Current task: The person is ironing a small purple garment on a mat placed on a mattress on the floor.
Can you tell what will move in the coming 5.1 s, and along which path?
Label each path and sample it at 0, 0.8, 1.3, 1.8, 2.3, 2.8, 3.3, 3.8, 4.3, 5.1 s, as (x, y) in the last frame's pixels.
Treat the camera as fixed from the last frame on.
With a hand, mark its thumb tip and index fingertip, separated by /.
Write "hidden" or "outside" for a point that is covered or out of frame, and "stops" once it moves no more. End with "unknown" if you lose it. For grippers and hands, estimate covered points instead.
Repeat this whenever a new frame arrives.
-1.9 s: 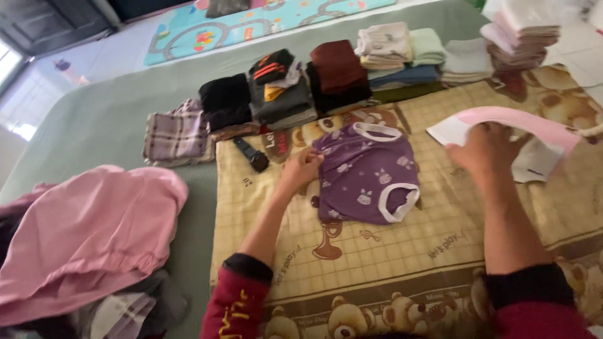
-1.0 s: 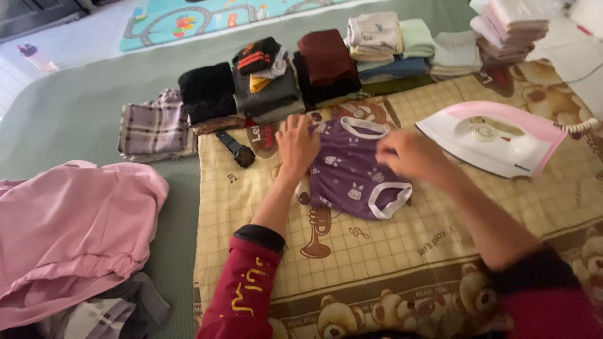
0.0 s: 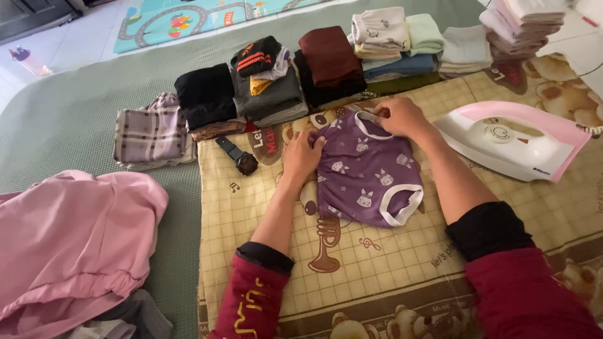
left hand: (322, 138)/(315, 130) (318, 140)/(314, 130) (361, 167)/(366, 149) (362, 167)/(368, 149) (362, 168)/(368, 150) (386, 185)/(382, 171) (390, 189)/(383, 187) (392, 197)/(386, 192) (394, 197)/(392, 187) (394, 197)/(392, 190)
right hand: (378, 121)/(376, 114) (366, 137)/(374, 133) (390, 127)/(387, 125) (382, 144)/(386, 141) (406, 123)/(411, 129) (437, 156)/(448, 148) (406, 188)/(409, 184) (403, 175)/(405, 176) (407, 154)/(406, 143) (396, 146)/(397, 142)

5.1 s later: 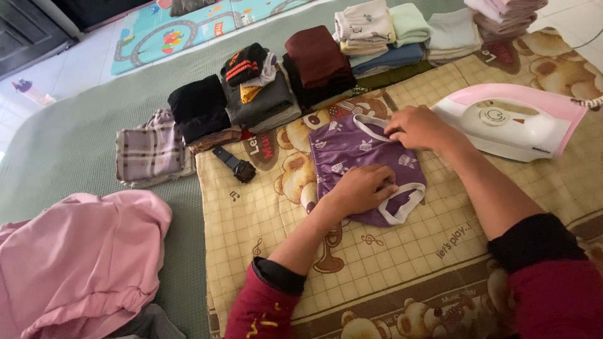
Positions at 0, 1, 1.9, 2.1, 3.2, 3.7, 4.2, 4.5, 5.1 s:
pink and white iron: (511, 120) (511, 120) (511, 120) (511, 120) (502, 110) (384, 149) (387, 151) (372, 157) (388, 139)
small purple bunny-print underpants: (367, 165) (367, 166) (369, 166) (368, 166) (367, 168) (363, 181) (356, 182) (356, 184) (360, 179)
left hand: (394, 190)/(391, 182) (394, 191)/(390, 182) (396, 189)/(391, 182) (396, 190)/(391, 182) (376, 177)/(341, 143) (354, 193)/(322, 166) (350, 201)/(321, 174) (350, 200)/(321, 174) (334, 183)/(318, 170)
right hand: (393, 137)/(393, 133) (402, 138)/(407, 137) (398, 135)/(402, 134) (399, 137)/(402, 134) (442, 124)/(477, 111) (345, 165)/(366, 150) (356, 162)/(382, 143) (347, 169)/(373, 151) (357, 152)/(378, 133)

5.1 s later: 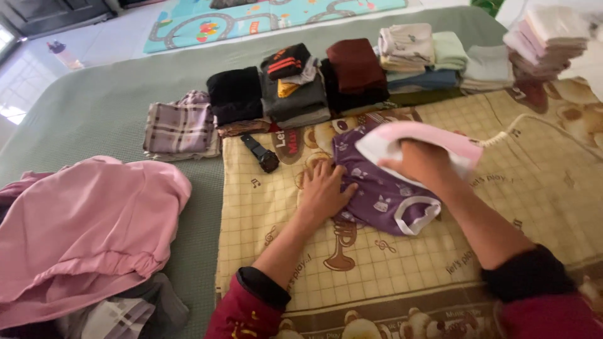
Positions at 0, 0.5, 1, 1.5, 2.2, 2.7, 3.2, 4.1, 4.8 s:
pink and white iron: (419, 151) (418, 152) (413, 151) (412, 148) (419, 153) (421, 151) (411, 145) (407, 140) (402, 145)
left hand: (356, 187)/(342, 172) (339, 174)/(331, 163) stops
right hand: (382, 160)/(404, 146) (386, 177)/(399, 156) (376, 167)/(395, 151) (387, 166)/(392, 140) (397, 167)/(400, 146) (394, 165)/(403, 140) (387, 161)/(395, 138) (376, 150)/(391, 127) (382, 160)/(387, 134)

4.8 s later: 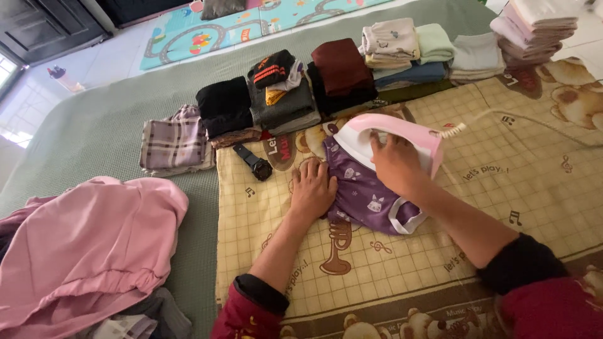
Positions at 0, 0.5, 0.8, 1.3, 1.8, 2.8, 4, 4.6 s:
pink and white iron: (389, 144) (389, 143) (391, 143) (395, 144) (392, 142) (388, 145) (401, 150) (388, 159)
small purple bunny-print underpants: (369, 186) (369, 186) (368, 186) (367, 186) (369, 188) (359, 200) (372, 194) (375, 199)
left hand: (334, 177)/(325, 167) (335, 179)/(326, 168) (335, 177)/(326, 166) (336, 177)/(326, 164) (337, 177)/(327, 162) (337, 179)/(326, 165) (333, 185)/(322, 163) (339, 194)/(327, 156)
right hand: (375, 159)/(377, 132) (373, 156)/(375, 130) (371, 152)/(375, 127) (375, 155)/(379, 130) (379, 160)/(378, 141) (378, 163)/(377, 142) (396, 171)/(400, 156) (379, 185)/(386, 165)

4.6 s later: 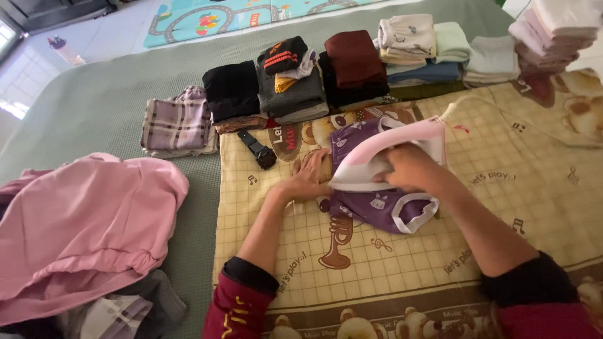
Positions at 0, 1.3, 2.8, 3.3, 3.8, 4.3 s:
pink and white iron: (391, 155) (393, 158) (407, 150) (397, 159) (430, 143) (437, 137)
left hand: (340, 188)/(330, 150) (326, 176)/(331, 156) stops
right hand: (380, 181)/(388, 162) (380, 184)/(388, 162) (392, 176)/(403, 152) (384, 187)/(391, 163) (402, 169)/(419, 152) (415, 162)/(426, 141)

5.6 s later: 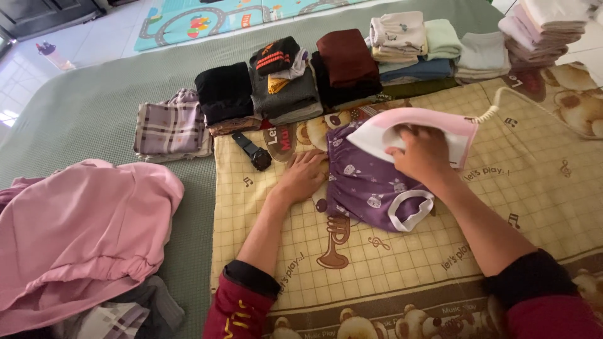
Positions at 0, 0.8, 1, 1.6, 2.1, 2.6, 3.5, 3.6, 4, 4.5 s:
pink and white iron: (415, 136) (414, 159) (406, 150) (404, 145) (401, 147) (413, 137) (445, 139) (421, 148) (424, 143) (395, 162)
left hand: (321, 176)/(326, 157) (321, 177)/(326, 158) (322, 177)/(325, 157) (323, 177)/(325, 159) (329, 172)/(325, 153) (339, 181)/(334, 157) (331, 175)/(333, 157) stops
right hand: (389, 153)/(401, 133) (392, 176)/(398, 155) (382, 163)/(390, 142) (379, 162)/(389, 138) (372, 161)/(389, 143) (382, 148)/(399, 133) (416, 160)/(431, 142) (397, 176)/(410, 152) (401, 168)/(420, 149) (374, 192)/(389, 166)

